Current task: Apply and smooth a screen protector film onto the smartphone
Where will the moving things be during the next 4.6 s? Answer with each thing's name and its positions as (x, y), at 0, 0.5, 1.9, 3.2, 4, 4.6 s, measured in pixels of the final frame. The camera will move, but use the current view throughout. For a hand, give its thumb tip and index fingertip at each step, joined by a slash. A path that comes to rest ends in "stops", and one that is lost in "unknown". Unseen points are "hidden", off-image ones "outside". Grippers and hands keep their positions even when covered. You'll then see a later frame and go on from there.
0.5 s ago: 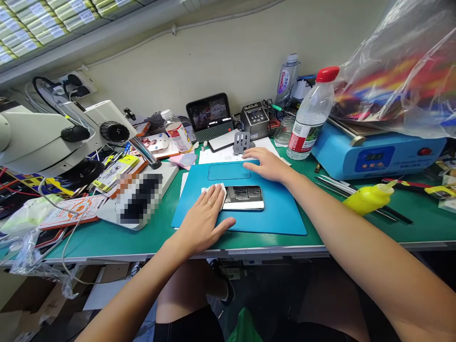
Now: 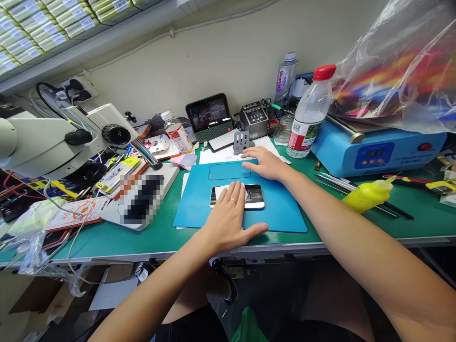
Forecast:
white cleaning wipe: (227, 192) (239, 194) (237, 191) (220, 197) (216, 211) (215, 207)
left hand: (269, 226)/(246, 187) (284, 235)/(260, 189) (289, 215)/(253, 182) (238, 209)/(226, 188) (231, 222)/(213, 198) (230, 220)/(215, 196)

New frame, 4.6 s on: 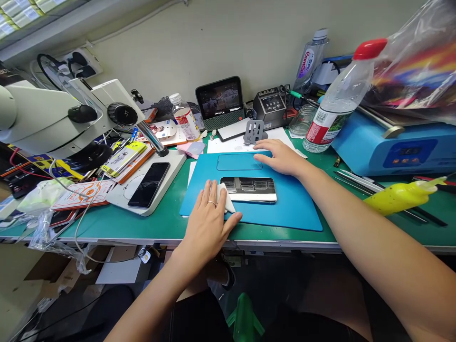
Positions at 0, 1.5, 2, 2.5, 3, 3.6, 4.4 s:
white cleaning wipe: (225, 199) (218, 193) (218, 192) (226, 187) (218, 195) (232, 188) (262, 188)
left hand: (240, 213)/(225, 188) (228, 206)/(226, 190) (226, 202)/(226, 191) (240, 201)/(235, 186) (227, 206)/(220, 185) (246, 202)/(236, 176) (299, 220)/(272, 178)

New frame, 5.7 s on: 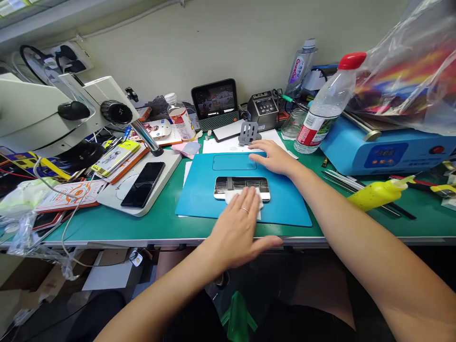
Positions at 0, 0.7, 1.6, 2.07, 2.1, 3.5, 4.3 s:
white cleaning wipe: (241, 199) (253, 187) (220, 202) (250, 189) (252, 189) (250, 184) (238, 195)
left hand: (281, 240)/(259, 194) (295, 207)/(265, 175) (236, 225)/(226, 192) (291, 214)/(264, 180) (293, 212)/(266, 178) (289, 208)/(265, 174) (295, 238)/(261, 188)

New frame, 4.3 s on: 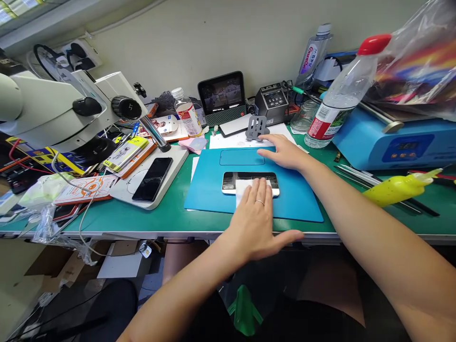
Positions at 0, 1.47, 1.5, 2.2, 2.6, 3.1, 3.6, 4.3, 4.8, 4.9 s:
white cleaning wipe: (247, 190) (260, 176) (259, 175) (231, 181) (259, 186) (229, 184) (251, 184) (210, 188) (208, 192) (208, 192)
left hand: (308, 234)/(271, 183) (315, 201)/(279, 167) (317, 202)/(280, 167) (255, 199)/(236, 172) (323, 220)/(277, 176) (262, 204)/(240, 175) (299, 213)/(269, 175) (224, 206)/(212, 181) (233, 159)/(226, 137) (234, 162)/(229, 138)
right hand: (258, 152)/(257, 138) (260, 152)/(257, 137) (260, 152)/(258, 137) (259, 152)/(257, 138) (259, 151)/(257, 138) (258, 153)/(255, 140) (257, 154)/(255, 142) (254, 162)/(249, 144) stops

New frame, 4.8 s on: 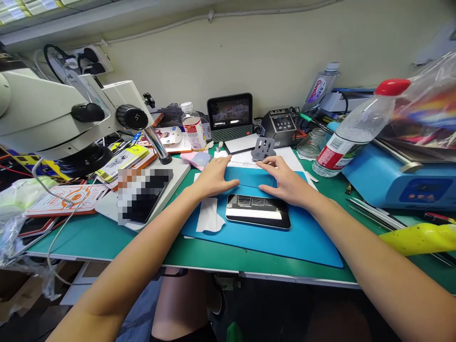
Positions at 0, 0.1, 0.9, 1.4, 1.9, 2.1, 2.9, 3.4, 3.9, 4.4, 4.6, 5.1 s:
clear screen protector: (249, 180) (251, 180) (252, 176) (251, 175) (252, 174) (251, 173) (253, 178) (257, 183) (263, 205) stops
left hand: (238, 180)/(232, 156) (239, 184)/(234, 157) (242, 182)/(238, 157) (245, 178)/(233, 145) (249, 174)/(240, 152) (248, 172)/(237, 144) (249, 185)/(247, 157) (249, 189)/(249, 164) (232, 181)/(241, 187) (236, 231)/(239, 191) (235, 224)/(238, 191) (234, 226)/(236, 195)
right hand: (260, 185)/(253, 163) (259, 185)/(253, 164) (261, 184)/(254, 169) (262, 184)/(255, 169) (260, 184)/(252, 169) (258, 188)/(252, 158) (252, 190)/(248, 179) (269, 195)/(266, 163) (282, 219)/(281, 187) (281, 220)/(278, 191) stops

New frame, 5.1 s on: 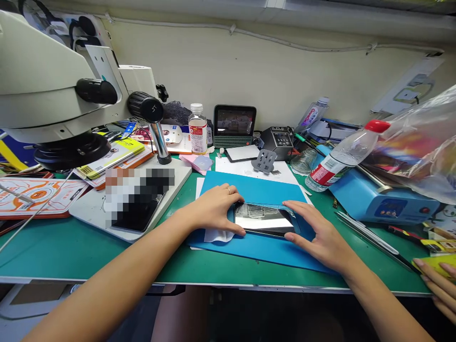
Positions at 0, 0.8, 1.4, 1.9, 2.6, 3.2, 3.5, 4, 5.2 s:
right hand: (285, 231)/(283, 203) (285, 233)/(282, 205) (284, 235)/(280, 207) (283, 236)/(279, 206) (283, 238)/(280, 209) (283, 241)/(281, 209) (284, 244)/(282, 210) (284, 244)/(280, 211) (284, 240)/(281, 209)

